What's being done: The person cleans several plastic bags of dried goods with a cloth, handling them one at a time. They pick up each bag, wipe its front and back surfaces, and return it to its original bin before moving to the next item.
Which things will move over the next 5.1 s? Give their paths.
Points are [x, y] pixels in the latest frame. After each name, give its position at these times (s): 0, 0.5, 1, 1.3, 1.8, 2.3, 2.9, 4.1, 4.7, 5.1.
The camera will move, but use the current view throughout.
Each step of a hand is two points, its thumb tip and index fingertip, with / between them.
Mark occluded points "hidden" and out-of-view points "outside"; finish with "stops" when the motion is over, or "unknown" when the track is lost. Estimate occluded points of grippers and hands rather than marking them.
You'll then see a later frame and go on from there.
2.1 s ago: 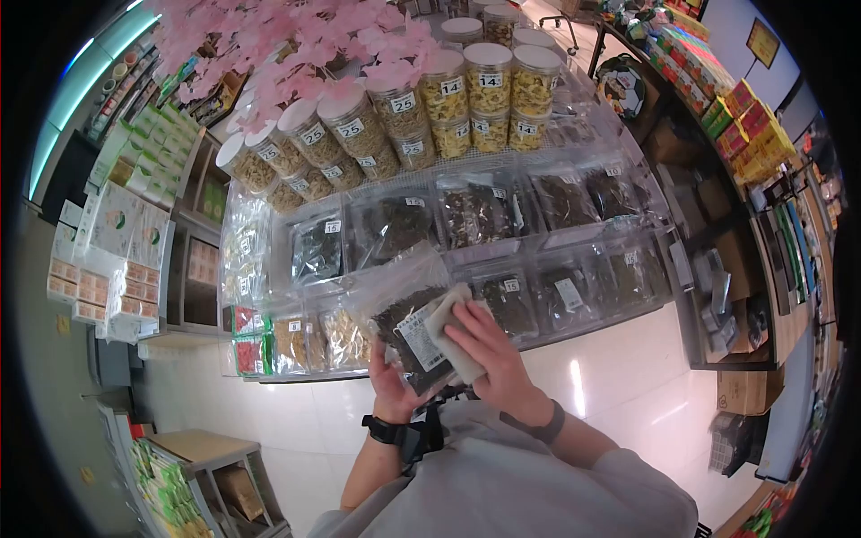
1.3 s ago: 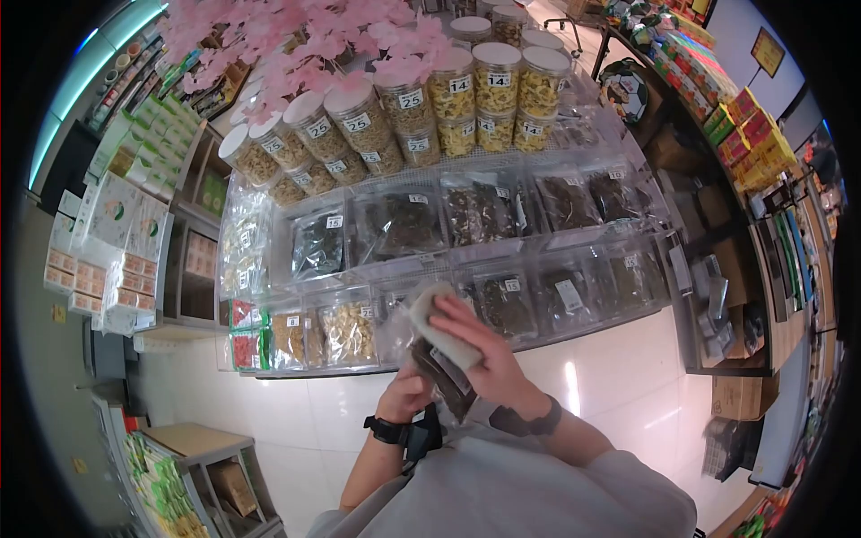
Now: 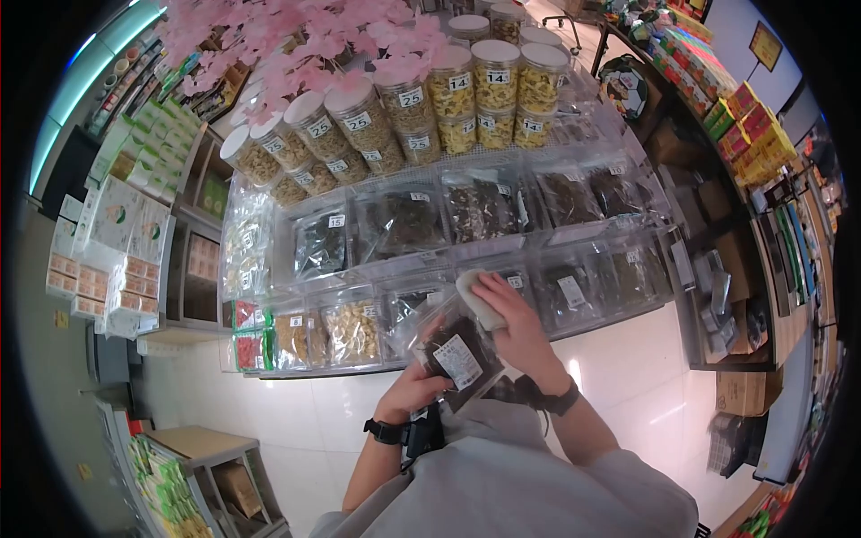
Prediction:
off-white cleaning cloth: [480, 299] [460, 337] [463, 330] [455, 326] [397, 334] [347, 345] [355, 351] [299, 382] [294, 381] [284, 381]
clear bag of dark dried goods: [453, 350] [439, 338] [429, 333] [422, 323] stops
clear bag of pale dried slices: [351, 331] [351, 331] [351, 331] [351, 331] [351, 331] [348, 323] [334, 336] [315, 343] [313, 331] [289, 330]
left hand: [452, 385]/[445, 327] [421, 335]/[421, 323] [415, 350]/[402, 338] [418, 343]/[397, 318] [364, 340]/[364, 325] [336, 336]/[340, 331] [309, 345]/[308, 346] [270, 338]/[307, 323] [263, 331]/[307, 318] [245, 337]/[280, 315]
right hand: [493, 325]/[471, 292] [456, 332]/[446, 317] [463, 326]/[456, 316] [454, 322]/[450, 310] [403, 332]/[403, 320] [350, 350]/[353, 336] [357, 343]/[355, 334] [326, 399]/[290, 382] [318, 395]/[286, 374] [309, 397]/[274, 378]

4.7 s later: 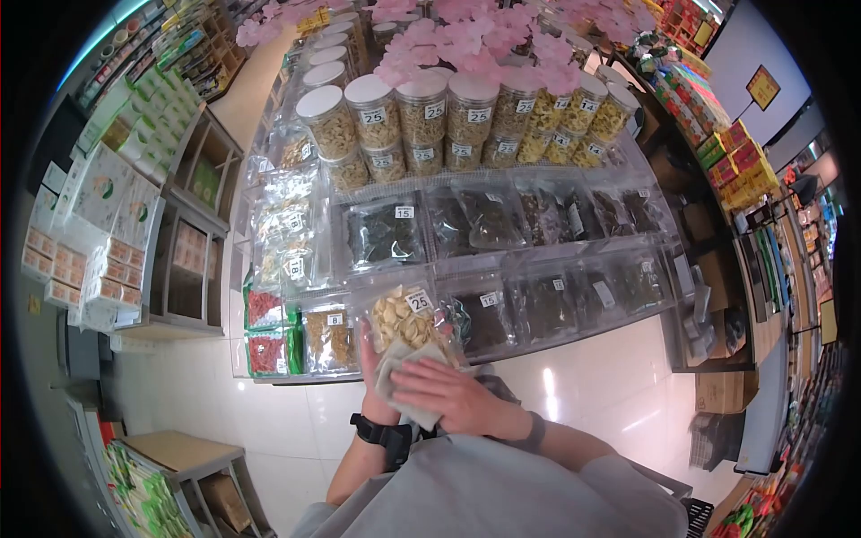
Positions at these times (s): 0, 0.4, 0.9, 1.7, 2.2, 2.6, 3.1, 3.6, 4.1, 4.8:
off-white cleaning cloth: [413, 382] [402, 384] [401, 359] [352, 360] [372, 336] [360, 371] [413, 369] [367, 391] [349, 415] [348, 391]
clear bag of pale dried slices: [406, 327] [379, 325] [367, 333] [374, 352] [380, 367] [380, 365] [381, 358] [360, 351] [356, 350] [363, 347]
left hand: [360, 326]/[414, 311] [334, 335]/[386, 307] [317, 339]/[367, 318] [329, 355]/[363, 341] [344, 353]/[382, 348] [345, 353]/[381, 347] [350, 351]/[377, 339] [312, 343]/[355, 335] [303, 355]/[346, 339] [315, 355]/[358, 346]
right hand: [440, 395]/[407, 375] [430, 399]/[394, 382] [407, 389]/[383, 366] [381, 389]/[345, 361] [390, 375]/[360, 341] [383, 398]/[351, 375] [410, 377]/[405, 354] [383, 412]/[364, 390] [371, 429]/[339, 413] [371, 412]/[340, 394]

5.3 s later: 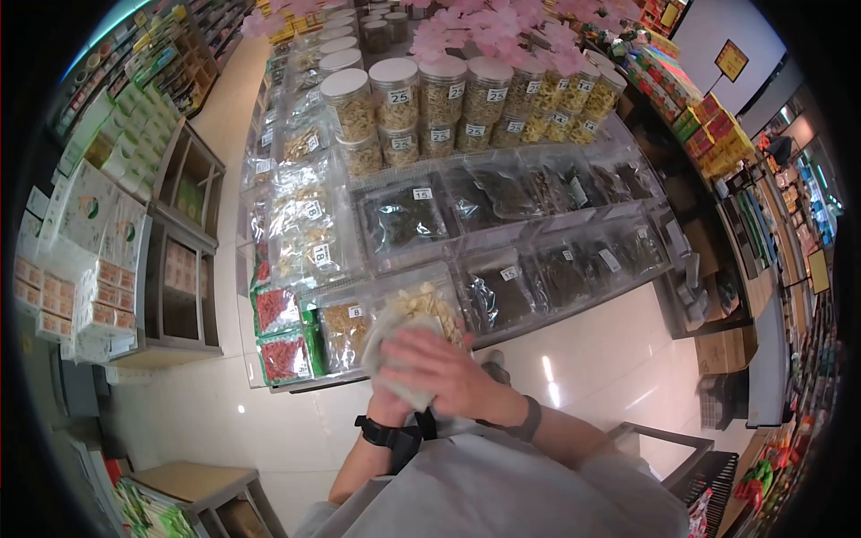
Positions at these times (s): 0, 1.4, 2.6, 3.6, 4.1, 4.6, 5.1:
off-white cleaning cloth: [401, 358] [477, 320] [378, 342] [354, 365] [307, 362] [312, 351] [302, 376]
clear bag of golden grains: [344, 334] [344, 334] [349, 313] [295, 335] [275, 337] [250, 317] [278, 328]
left hand: [377, 339]/[416, 321] [417, 342]/[406, 321] [340, 340]/[327, 330] [307, 363]/[317, 341] [268, 332]/[299, 317] [247, 339]/[284, 320] [261, 335]/[299, 314]
right hand: [436, 379]/[393, 365] [481, 315]/[467, 311] [377, 340]/[371, 337] [360, 353]/[351, 343] [333, 378]/[300, 357] [335, 381]/[297, 362] [325, 398]/[292, 385]

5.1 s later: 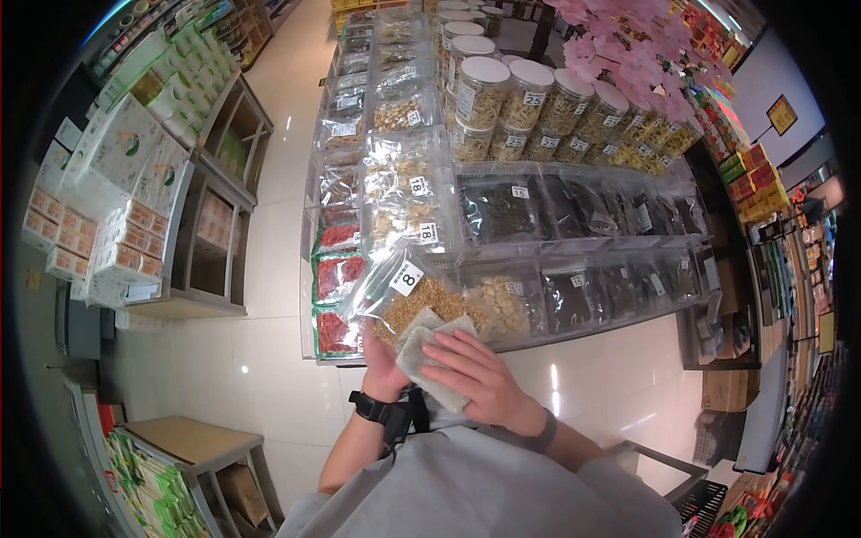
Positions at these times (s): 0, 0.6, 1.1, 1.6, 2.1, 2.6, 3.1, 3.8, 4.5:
off-white cleaning cloth: [436, 358] [434, 330] [413, 327] [398, 373] [417, 360] [473, 306] [413, 364] [418, 363] [423, 321]
clear bag of golden grains: [410, 305] [408, 335] [410, 343] [391, 364] [386, 343] [417, 319] [408, 308] [397, 303] [406, 311]
left hand: [363, 308]/[410, 291] [372, 309]/[433, 301] [384, 317]/[429, 307] [426, 337]/[457, 322] [372, 323]/[421, 323] [381, 313]/[417, 307] [342, 311]/[409, 281] [332, 314]/[407, 287] [366, 315]/[420, 302]
right hand: [454, 382]/[427, 367] [450, 358]/[425, 333] [443, 359]/[404, 338] [436, 378]/[394, 367] [444, 382]/[407, 363] [469, 320]/[461, 300] [440, 385]/[403, 372] [439, 385]/[409, 372] [441, 350]/[409, 325]

